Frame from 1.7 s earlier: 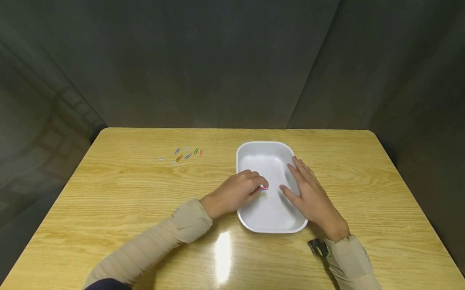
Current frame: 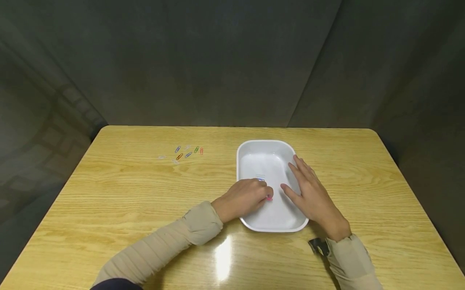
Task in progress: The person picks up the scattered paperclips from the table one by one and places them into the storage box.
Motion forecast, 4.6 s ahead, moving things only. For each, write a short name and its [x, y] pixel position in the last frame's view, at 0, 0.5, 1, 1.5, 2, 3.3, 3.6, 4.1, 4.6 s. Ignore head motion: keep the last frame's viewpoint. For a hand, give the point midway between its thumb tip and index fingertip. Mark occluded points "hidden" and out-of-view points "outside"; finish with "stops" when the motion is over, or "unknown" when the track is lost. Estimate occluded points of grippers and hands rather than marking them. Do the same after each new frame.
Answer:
left hand: [270, 199] [270, 200] [272, 193] [252, 176] [237, 170] [194, 166] [187, 165] [179, 163] [177, 164]

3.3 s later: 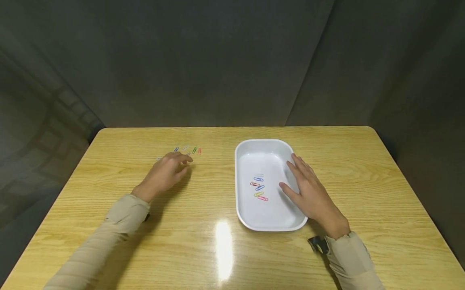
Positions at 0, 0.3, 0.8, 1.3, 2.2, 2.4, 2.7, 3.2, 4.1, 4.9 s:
white paperclip: hidden hidden hidden hidden [175, 164] [176, 164] hidden hidden [180, 165] [192, 167]
left hand: [191, 166] [185, 165] [177, 164] [175, 165] [175, 166] [174, 167] [176, 168] [178, 171] [179, 169] [193, 171]

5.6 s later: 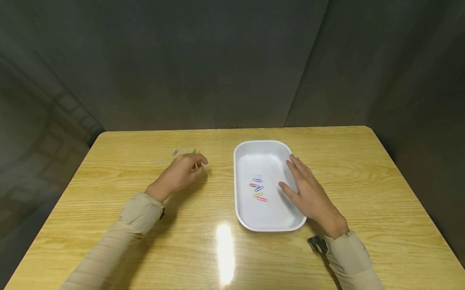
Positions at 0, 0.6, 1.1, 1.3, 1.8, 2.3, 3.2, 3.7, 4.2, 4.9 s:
white paperclip: [205, 165] [215, 165] [227, 167] [233, 170] [245, 175] [256, 183] [266, 192] [266, 194] stops
left hand: [207, 167] [218, 166] [230, 170] [236, 172] [248, 177] [259, 186] [269, 194] [268, 197] [264, 197] [267, 190]

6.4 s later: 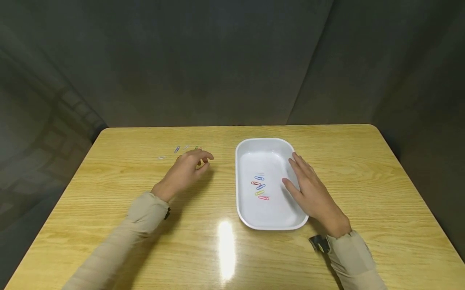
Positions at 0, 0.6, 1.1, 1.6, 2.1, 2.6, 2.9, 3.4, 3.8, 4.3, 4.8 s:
dark red paperclip: [178, 158] [178, 158] [178, 158] [178, 158] [178, 157] hidden hidden hidden [182, 158] [190, 157] [198, 157]
left hand: [213, 162] [196, 160] [188, 160] [183, 159] [180, 160] [180, 161] [179, 161] [179, 159] [183, 160] [191, 159] [198, 160]

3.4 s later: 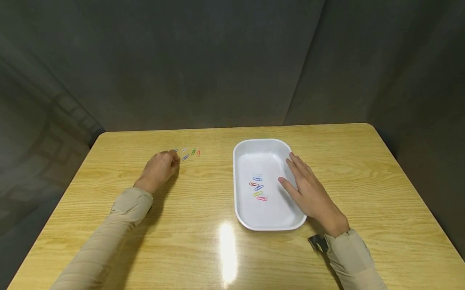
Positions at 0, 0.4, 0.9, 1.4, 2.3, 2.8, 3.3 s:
dark red paperclip: hidden [180, 160] [187, 159] [195, 159] [210, 155] [221, 153] [235, 153]
left hand: [177, 162] [181, 162] [189, 161] [196, 162] [215, 157] [226, 155] [238, 155]

